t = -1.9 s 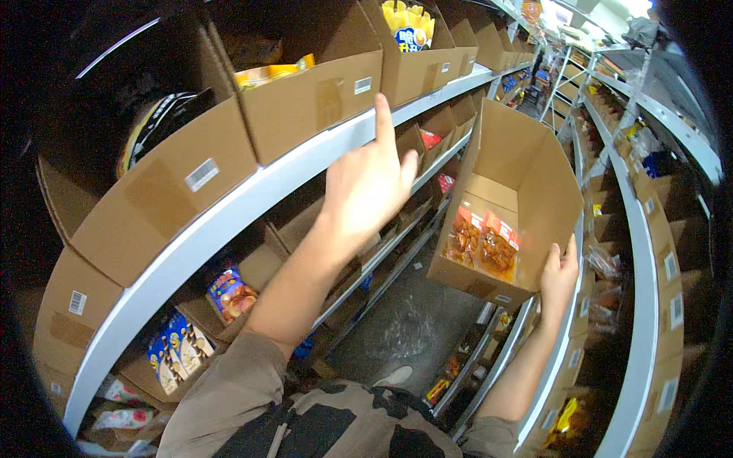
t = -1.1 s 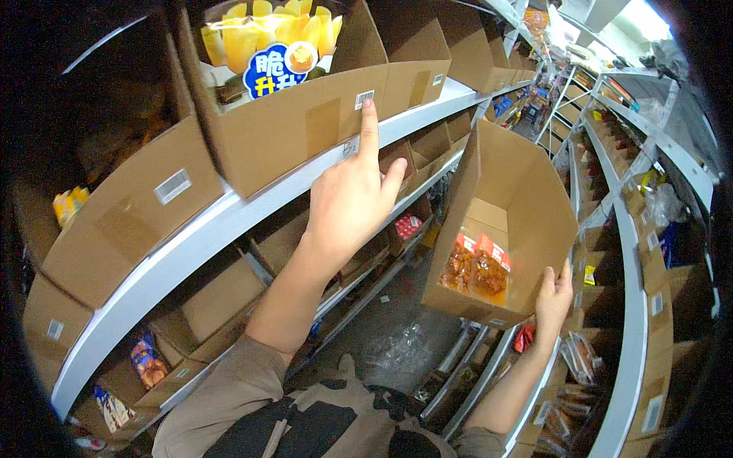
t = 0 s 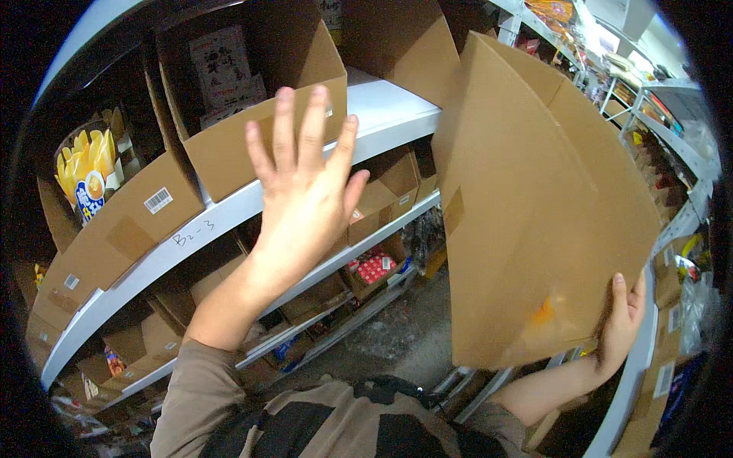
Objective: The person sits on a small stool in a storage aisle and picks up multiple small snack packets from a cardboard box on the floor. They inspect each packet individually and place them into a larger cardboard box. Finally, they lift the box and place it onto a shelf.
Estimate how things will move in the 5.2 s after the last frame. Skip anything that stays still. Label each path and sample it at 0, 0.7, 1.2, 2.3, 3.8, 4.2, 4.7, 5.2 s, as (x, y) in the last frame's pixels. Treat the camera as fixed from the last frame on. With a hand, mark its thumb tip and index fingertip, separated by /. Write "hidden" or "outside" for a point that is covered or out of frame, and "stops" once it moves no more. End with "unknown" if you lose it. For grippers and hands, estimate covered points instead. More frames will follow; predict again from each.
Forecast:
open cardboard bin with snack packets: (541, 212) hidden hidden hidden (462, 126) (476, 114) (475, 96) (495, 89)
left hand: (358, 178)/(351, 123) (338, 162)/(331, 112) (323, 167)/(322, 118) (319, 169)/(320, 121) (299, 166)/(300, 117) (258, 218)/(239, 179) (244, 226)/(224, 202) (461, 171)/(383, 111)

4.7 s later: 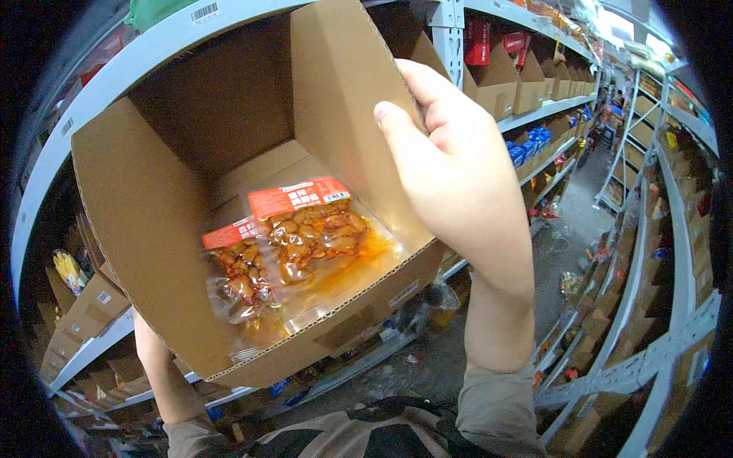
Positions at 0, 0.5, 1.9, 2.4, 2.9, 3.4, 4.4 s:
open cardboard bin with snack packets: (263, 200) (258, 199) (268, 209) (255, 182) (246, 162) (246, 153) (244, 145)
left hand: (173, 306)/(164, 284) (174, 337)/(120, 287) (307, 332)/(130, 320) (286, 299)/(137, 267) (265, 249)/(153, 212) (259, 227)/(163, 191) (257, 216)/(178, 180)
right hand: (385, 110)/(374, 87) (373, 112)/(361, 81) (395, 276)/(420, 137) (371, 254)/(411, 110) (340, 216)/(375, 98) (331, 196)/(357, 103) (313, 177)/(343, 123)

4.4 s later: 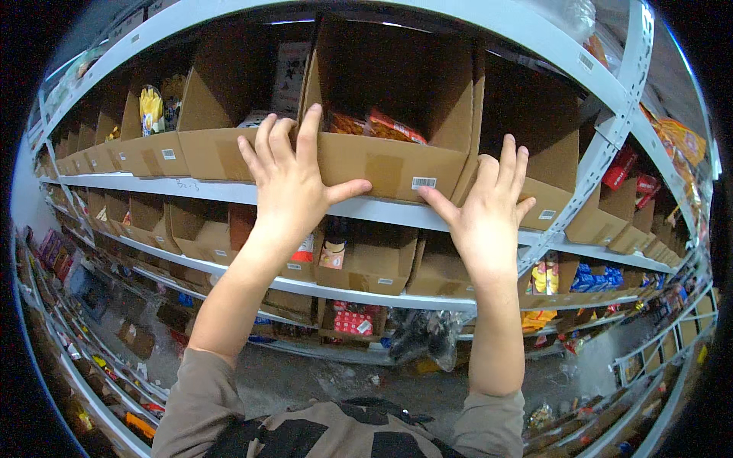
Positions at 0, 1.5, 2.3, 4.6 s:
left hand: (360, 187)/(315, 108) (367, 240)/(351, 176) (231, 322)/(193, 297) (99, 278)/(90, 246)
right hand: (431, 190)/(485, 164) (378, 219)/(416, 160) (263, 331)/(263, 284) (109, 292)/(107, 258)

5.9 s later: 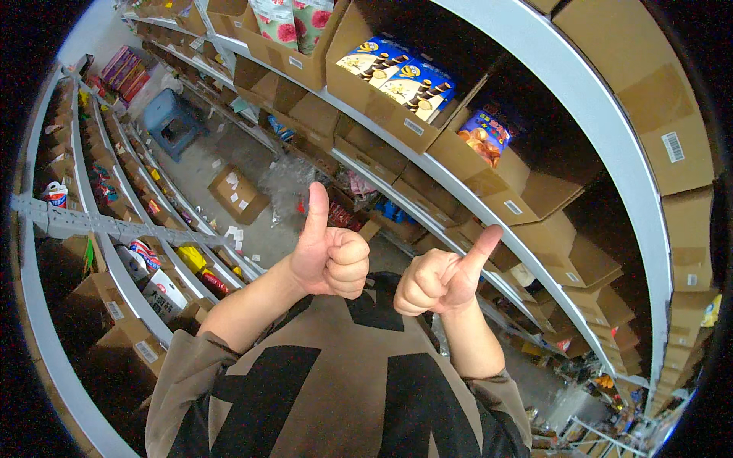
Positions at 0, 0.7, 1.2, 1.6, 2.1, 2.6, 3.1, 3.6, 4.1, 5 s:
left hand: (306, 184)/(326, 254) (299, 182)/(324, 254) (379, 260)/(335, 165) (373, 251)/(332, 159) (223, 180)/(332, 158) (364, 241)/(309, 149) (357, 239)/(330, 156) (181, 202)/(284, 163) (332, 225)/(325, 147) (354, 248)/(345, 166)
right hand: (500, 225)/(445, 286) (495, 226)/(439, 285) (370, 277)/(407, 191) (374, 263)/(429, 180) (562, 253)/(465, 183) (408, 243)/(457, 181) (393, 242)/(446, 181) (522, 239)/(428, 179) (402, 253)/(434, 197) (410, 262)/(436, 207)

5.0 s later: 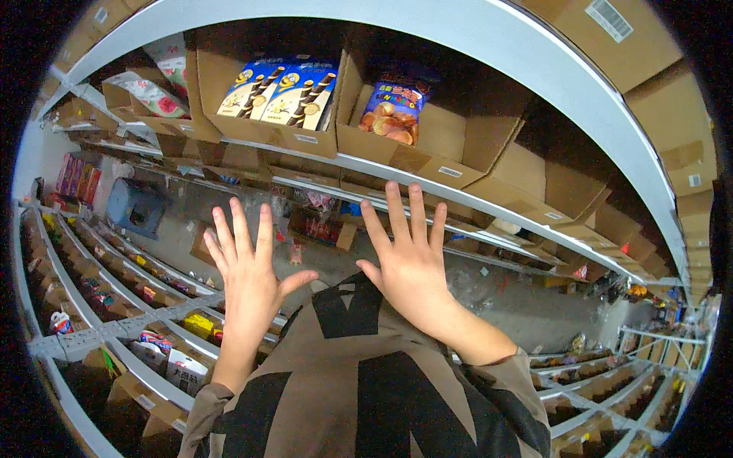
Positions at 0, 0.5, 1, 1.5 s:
left hand: (308, 275)/(262, 206) (200, 263)/(292, 313) (214, 258)/(259, 315) (240, 246)/(273, 307)
right hand: (368, 268)/(366, 206) (494, 218)/(449, 299) (475, 228)/(434, 301) (433, 227)/(408, 296)

